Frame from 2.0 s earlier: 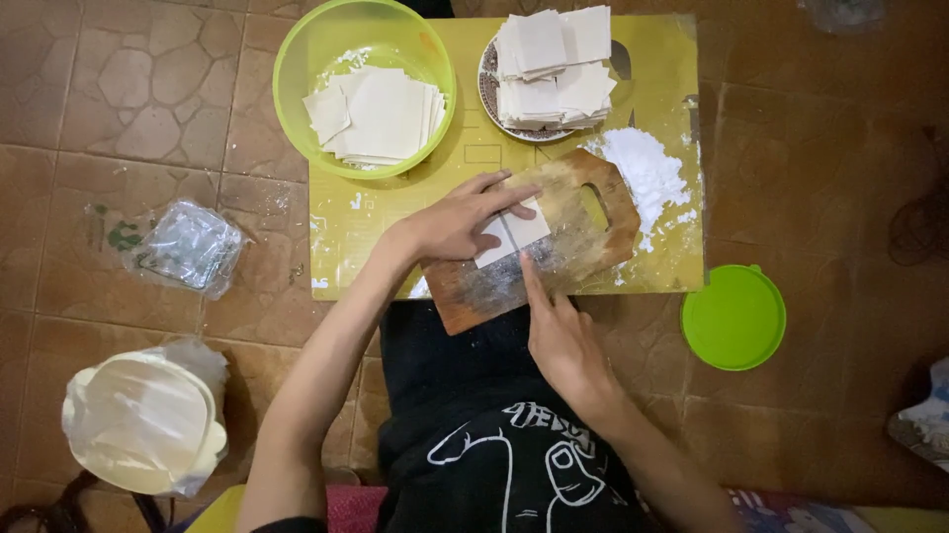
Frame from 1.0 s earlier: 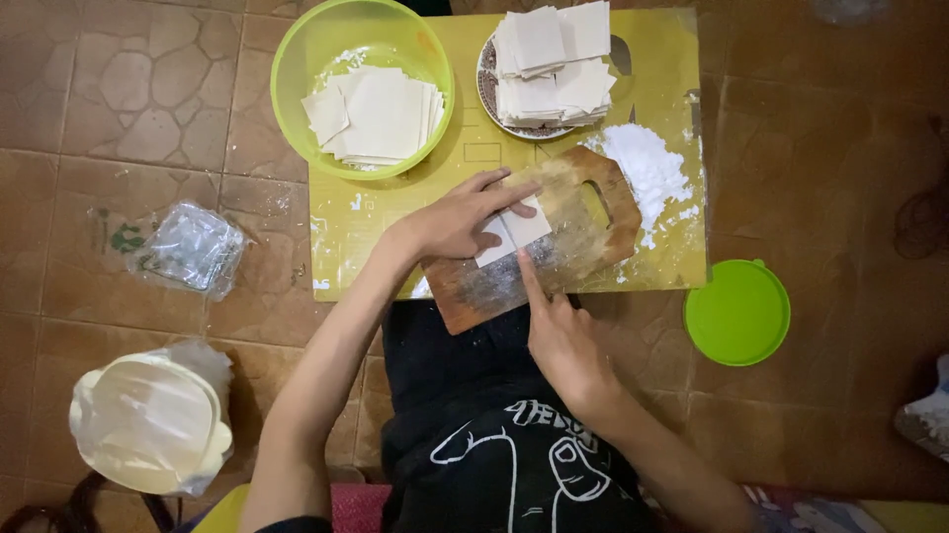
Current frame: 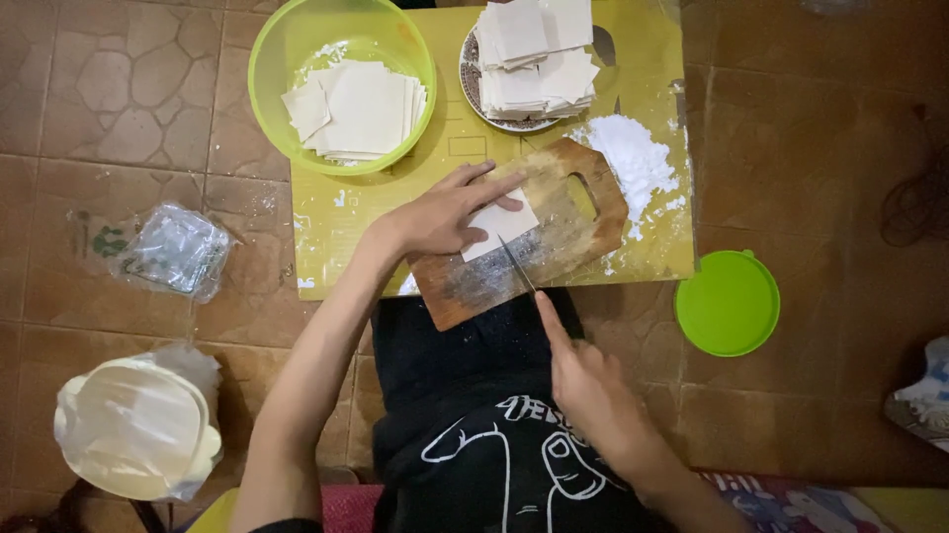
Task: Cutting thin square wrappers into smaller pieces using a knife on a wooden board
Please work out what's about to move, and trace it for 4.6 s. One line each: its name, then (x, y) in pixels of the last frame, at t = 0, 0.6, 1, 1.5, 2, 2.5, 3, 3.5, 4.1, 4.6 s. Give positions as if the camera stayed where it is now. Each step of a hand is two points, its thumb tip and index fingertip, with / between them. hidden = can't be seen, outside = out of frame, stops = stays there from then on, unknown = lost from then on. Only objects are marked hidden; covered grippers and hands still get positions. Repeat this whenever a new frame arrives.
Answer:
kitchen knife: (529, 284) (528, 199) (478, 179) (493, 172) (559, 133) (502, 161) (519, 149) (517, 165) (519, 160) outside
thin white wrapper sheets: (500, 227) (498, 222) (494, 225) (493, 228) (487, 215) (469, 216) (482, 220) (483, 218) (483, 215) (572, 13)
left hand: (480, 240)/(524, 170) (481, 250)/(459, 208) (481, 252)/(457, 218) (478, 252)/(461, 222) (460, 214)/(451, 189) (467, 220)/(457, 188) (475, 225)/(474, 193) (468, 227)/(471, 204) (472, 225)/(457, 188) (474, 227)/(443, 179)
right hand: (557, 356)/(547, 291) (541, 239)/(551, 209) (514, 233)/(522, 202) (510, 220)/(525, 172) (521, 212)/(540, 202) (486, 217)/(500, 203) (495, 214)/(522, 199) (498, 220)/(515, 207) (503, 212)/(518, 202) (597, 6)/outside

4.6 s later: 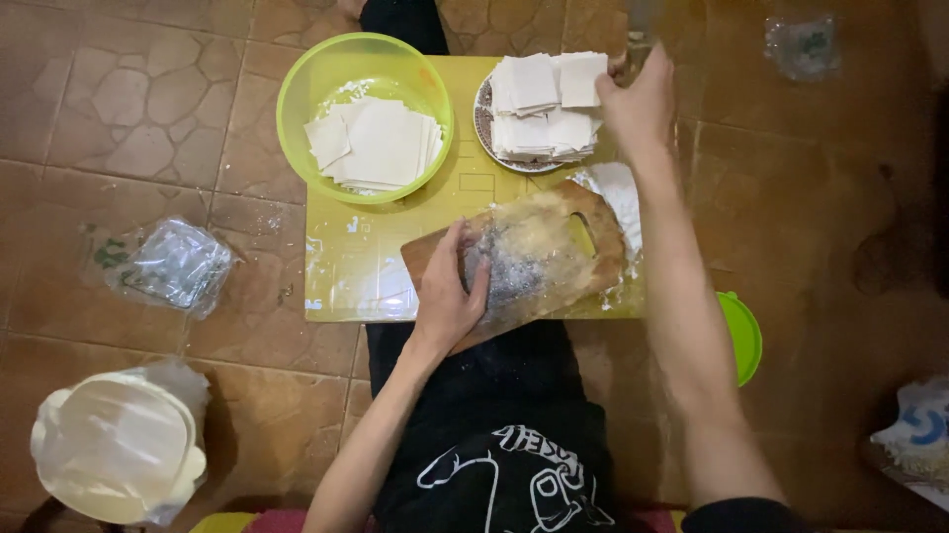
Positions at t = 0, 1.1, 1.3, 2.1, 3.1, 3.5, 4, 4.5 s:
kitchen knife: (639, 30) (577, 175) (572, 172) (576, 173) (520, 191) (552, 245) (521, 281) (521, 277)
thin white wrapper sheets: hidden hidden hidden (407, 105) (510, 261) (513, 260) stops
left hand: (484, 263)/(459, 219) (399, 165)/(387, 112) (397, 166)/(377, 109) (385, 124)/(389, 110) (493, 300)/(486, 271) (501, 300)/(491, 250) (510, 293)/(481, 236) (500, 288)/(482, 240)
right hand: (603, 75)/(623, 52) (546, 224)/(557, 230) (547, 224)/(560, 218) (546, 224)/(558, 227) (523, 227)/(537, 208) (559, 280)/(574, 255) (530, 324)/(533, 279) (538, 330)/(528, 276)

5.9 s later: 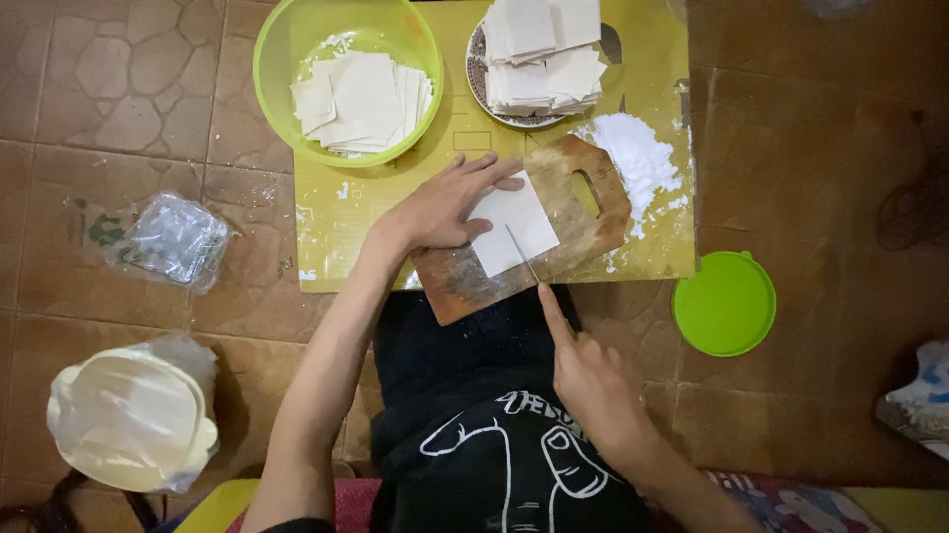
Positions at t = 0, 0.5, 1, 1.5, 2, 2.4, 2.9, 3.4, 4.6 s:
kitchen knife: (534, 277) (581, 309) (602, 232) (589, 177) (541, 188) (549, 196) (544, 201) (558, 184) (535, 253)
thin white wrapper sheets: (512, 227) (514, 227) (523, 228) (521, 235) (494, 241) (497, 243) (505, 248) (511, 232) (508, 223)
left hand: (482, 230)/(519, 159) (489, 214)/(512, 163) (523, 217)/(509, 177) (532, 212)/(533, 187) (481, 214)/(483, 184) (482, 224)/(483, 181) (490, 227)/(485, 215) (484, 240)/(495, 213) (486, 253)/(479, 224)
right hand: (564, 348)/(549, 285) (607, 359)/(609, 302) (593, 273)/(610, 263) (560, 228)/(579, 204) (523, 241)/(551, 215) (526, 253)/(552, 225) (513, 256)/(544, 222) (532, 236)/(539, 215) (542, 290)/(557, 261)

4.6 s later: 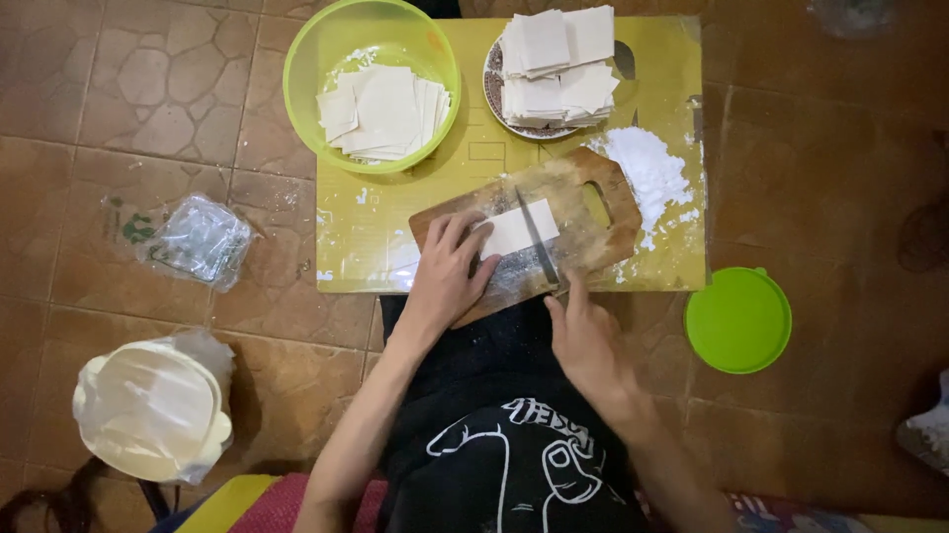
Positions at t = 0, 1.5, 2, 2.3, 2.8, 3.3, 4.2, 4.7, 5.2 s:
kitchen knife: (544, 261) (527, 254) (549, 297) (607, 258) (512, 194) (531, 179) (515, 183) (527, 180) (618, 66)
thin white wrapper sheets: (517, 230) (519, 234) (519, 233) (521, 231) (516, 234) (512, 241) (480, 231) (490, 236) (553, 112)
left hand: (495, 259)/(489, 230) (500, 241)/(553, 202) (502, 242)/(552, 199) (502, 253)/(491, 208) (498, 263)/(485, 220) (480, 236)/(476, 216) (473, 235)/(473, 206) (499, 261)/(487, 208) (504, 256)/(460, 191)
right hand: (550, 297)/(566, 270) (549, 320)/(535, 251) (576, 373)/(574, 306) (607, 303)/(620, 311) (534, 240)/(538, 196) (538, 232)/(559, 179) (500, 240)/(521, 214) (510, 232)/(532, 207) (577, 113)/(593, 105)

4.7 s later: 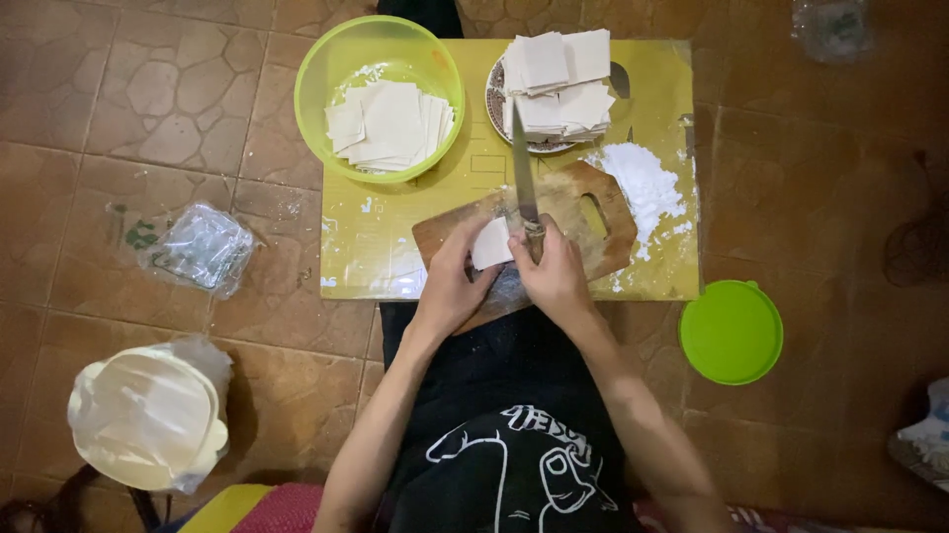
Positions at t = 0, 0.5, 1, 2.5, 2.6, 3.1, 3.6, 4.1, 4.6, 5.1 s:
kitchen knife: (526, 190) (613, 84) (612, 13) (577, 190) (576, 190) (577, 192) (567, 204) (557, 167) (543, 265) (532, 262)
thin white wrapper sheets: (491, 243) (551, 126) (588, 53) stops
thin white wrapper sheets: hidden hidden hidden (393, 123) (392, 121) (402, 111) (515, 238) (516, 246) stops
left hand: (500, 267)/(488, 216) (504, 262)/(463, 198) (495, 260)/(463, 204) (371, 93)/(376, 84) (373, 99)/(378, 91) (384, 78)/(385, 70) (493, 225)/(491, 207) (498, 290)/(485, 249) (506, 289)/(491, 242) (507, 285)/(490, 239)
right hand: (510, 239)/(531, 216) (574, 127)/(589, 120) (589, 56)/(603, 41) (564, 229)/(576, 233) (563, 229)/(575, 235) (565, 230)/(577, 237) (543, 248)/(543, 244) (551, 215)/(568, 211) (556, 305)/(565, 279) (547, 304)/(535, 253)

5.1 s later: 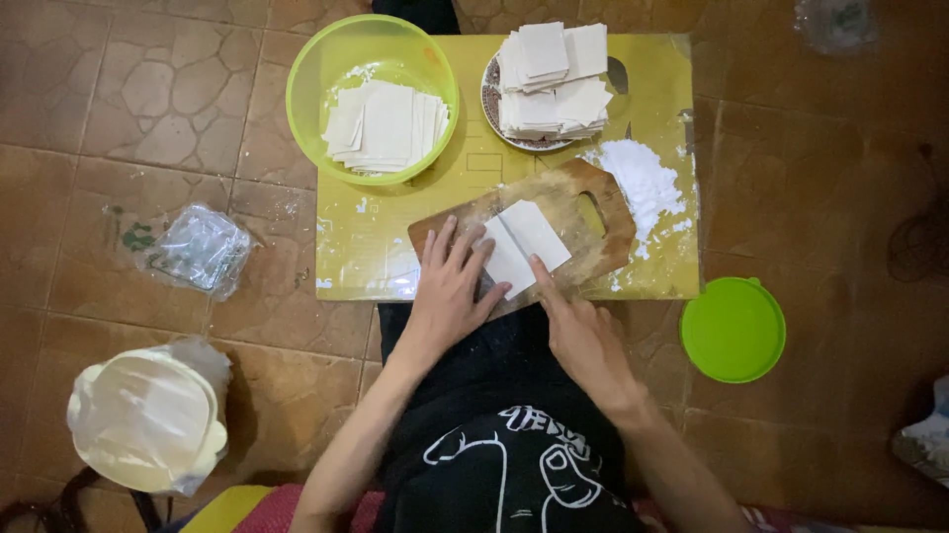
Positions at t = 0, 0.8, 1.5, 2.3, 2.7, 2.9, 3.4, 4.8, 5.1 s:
kitchen knife: (532, 264) (535, 272) (567, 321) (561, 222) (583, 204) (579, 201) (544, 222) (527, 231) (529, 232)
thin white wrapper sheets: (523, 249) (523, 253) (524, 251) (525, 252) (524, 258) (522, 258) (499, 257) (509, 267) (509, 272)
left hand: (508, 287)/(490, 241) (501, 266)/(533, 193) (502, 267)/(532, 197) (512, 232)/(518, 200) (522, 229)/(528, 218) (521, 233)/(521, 226) (461, 231)/(476, 226) (496, 246)/(491, 217) (490, 248)/(493, 219)
right hand: (549, 306)/(535, 255) (567, 335)/(542, 271) (598, 385)/(578, 320) (544, 269)/(575, 250) (547, 260)/(580, 240) (542, 257)/(570, 241) (517, 277)/(535, 260) (510, 291)/(541, 260) (510, 290)/(545, 250)

